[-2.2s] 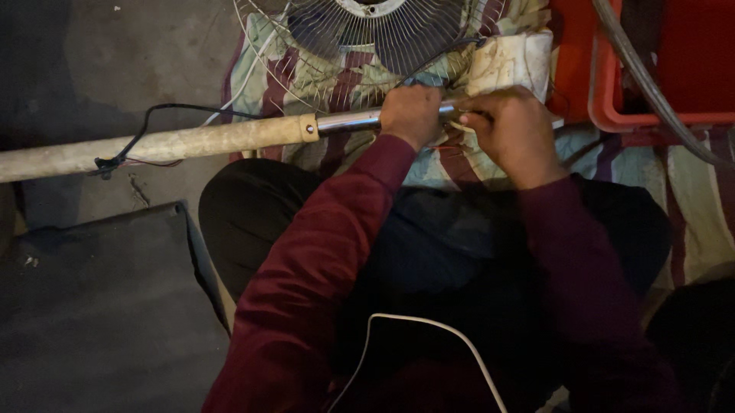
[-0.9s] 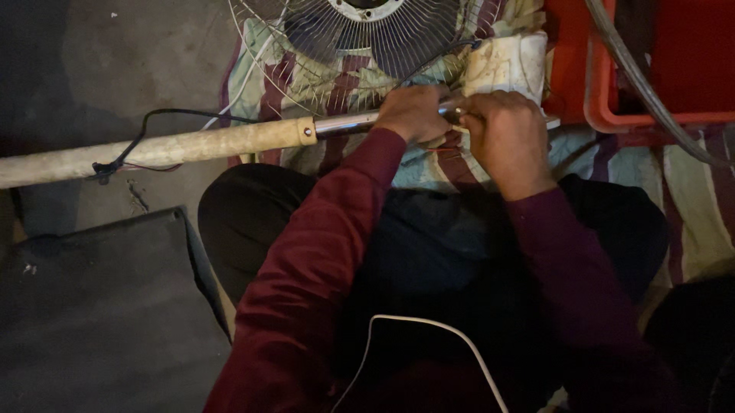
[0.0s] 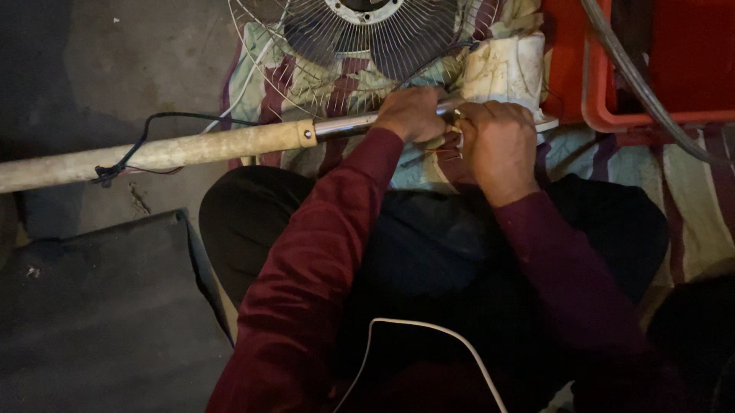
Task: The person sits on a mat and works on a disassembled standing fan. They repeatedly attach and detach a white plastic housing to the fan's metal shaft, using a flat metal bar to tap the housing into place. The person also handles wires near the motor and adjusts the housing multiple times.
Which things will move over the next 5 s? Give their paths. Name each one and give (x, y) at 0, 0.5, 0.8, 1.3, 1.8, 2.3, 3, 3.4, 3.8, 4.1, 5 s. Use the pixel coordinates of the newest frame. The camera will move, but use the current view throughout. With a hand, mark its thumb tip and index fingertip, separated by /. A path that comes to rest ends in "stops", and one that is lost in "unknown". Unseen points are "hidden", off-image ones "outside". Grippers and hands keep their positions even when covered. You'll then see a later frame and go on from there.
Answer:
left hand: (442, 129)/(440, 111) (451, 127)/(439, 112) (449, 127)/(441, 116) (445, 131)/(440, 116) (447, 128)/(438, 110) (445, 129)/(442, 108) (442, 128)/(442, 103) (438, 126)/(439, 108) (447, 130)/(458, 84) (445, 131)/(453, 91) (449, 110)/(459, 96)
right hand: (461, 124)/(465, 114) (459, 123)/(468, 112) (456, 109)/(480, 99) (459, 124)/(467, 104) (458, 123)/(464, 104) (456, 118)/(469, 111) (453, 117)/(484, 102) (455, 115)/(474, 112) (488, 137)/(491, 152) (485, 159)/(494, 149) (521, 105)/(510, 108)

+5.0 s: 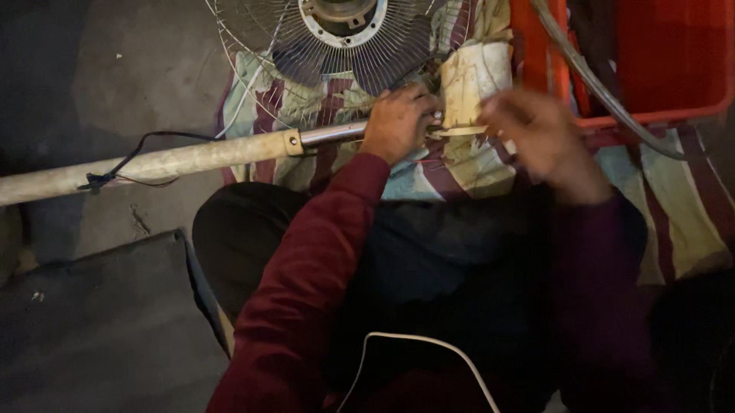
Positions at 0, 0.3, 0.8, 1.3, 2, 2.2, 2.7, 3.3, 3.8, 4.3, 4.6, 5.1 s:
fan stand pole with chrome shaft: (209, 155) (208, 156) (217, 152) (213, 155) (200, 159) (208, 156) (210, 156) (209, 151) (211, 143) (209, 133) stops
flat metal bar: hidden hidden hidden (613, 29) (456, 151) (446, 159) (446, 150) (447, 162) (446, 155) (442, 152) (443, 166) (432, 152)
left hand: (429, 123)/(437, 108) (429, 124)/(438, 110) (434, 122)/(445, 107) (435, 123)/(443, 109) (405, 133)/(406, 111) (408, 139)/(417, 111) (405, 138)/(412, 112) (402, 137)/(413, 113) (406, 137)/(416, 116) (404, 137)/(399, 125) (403, 134)/(407, 118) (402, 132)/(399, 113)
right hand: (492, 114)/(483, 117) (608, 32)/(618, 31) (574, 68)/(588, 78) (613, 67)/(640, 73) (454, 203)/(444, 230) (432, 209)/(433, 225) (447, 192)/(430, 206) (453, 202)/(430, 208) (447, 210)/(423, 213) (440, 213)/(419, 213) (445, 209)/(422, 214) (437, 218)/(416, 218)

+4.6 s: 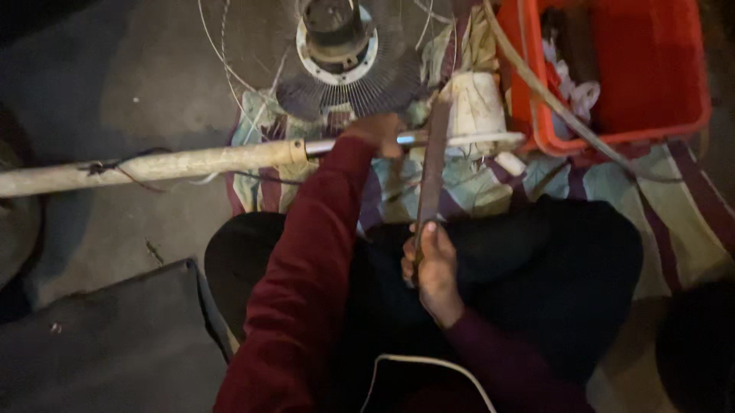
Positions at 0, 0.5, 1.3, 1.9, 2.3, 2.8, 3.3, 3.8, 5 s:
flat metal bar: (431, 184) (418, 171) (450, 172) (435, 177) (437, 180) (445, 183) (448, 166) (471, 168) (460, 164)
left hand: (395, 157)/(398, 143) (394, 156)/(392, 139) (407, 151)/(399, 131) (407, 151)/(396, 137) (403, 155)/(398, 133) (406, 150)/(398, 139) (397, 139)/(396, 141) stops
right hand: (435, 224)/(414, 231) (426, 232)/(408, 235) (428, 219)/(429, 222) (430, 221)/(424, 222) (443, 214)/(429, 218) (448, 221)/(433, 229) (448, 231)/(432, 230) (451, 226)/(440, 225) (453, 233)/(437, 231)

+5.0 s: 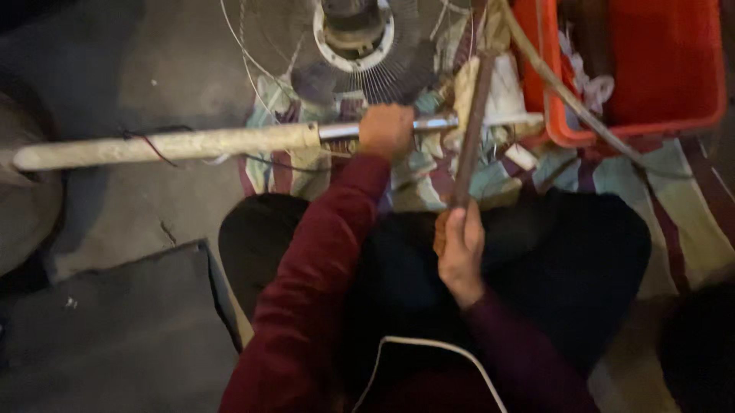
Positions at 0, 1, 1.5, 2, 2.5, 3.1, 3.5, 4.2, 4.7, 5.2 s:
fan stand pole with chrome shaft: (233, 141) (238, 147) (234, 144) (233, 141) (234, 142) (226, 141) (228, 140) (230, 138) (235, 150) (225, 94)
white plastic motor housing: (494, 94) (494, 94) (494, 94) (494, 94) (494, 94) (494, 94) (494, 94) (494, 94) (505, 125) (494, 132)
flat metal bar: (470, 147) (452, 161) (503, 146) (491, 148) (503, 107) (603, 15) (583, 11) hidden hidden hidden
left hand: (407, 129)/(404, 129) (411, 129)/(408, 129) (409, 128)/(410, 122) (432, 140)/(436, 104) (426, 127)/(428, 99) (426, 140)/(424, 113) (429, 139)/(425, 110) (416, 146)/(439, 112) (431, 155)/(440, 109) (434, 140)/(439, 99)
right hand: (461, 214)/(445, 214) (456, 194)/(438, 211) (498, 192)/(468, 198) (490, 184)/(464, 194) (492, 152)/(487, 164) (588, 47)/(607, 60) (562, 53)/(579, 42) (458, 160)/(447, 158) (495, 148)/(489, 149) (503, 165)/(502, 144)

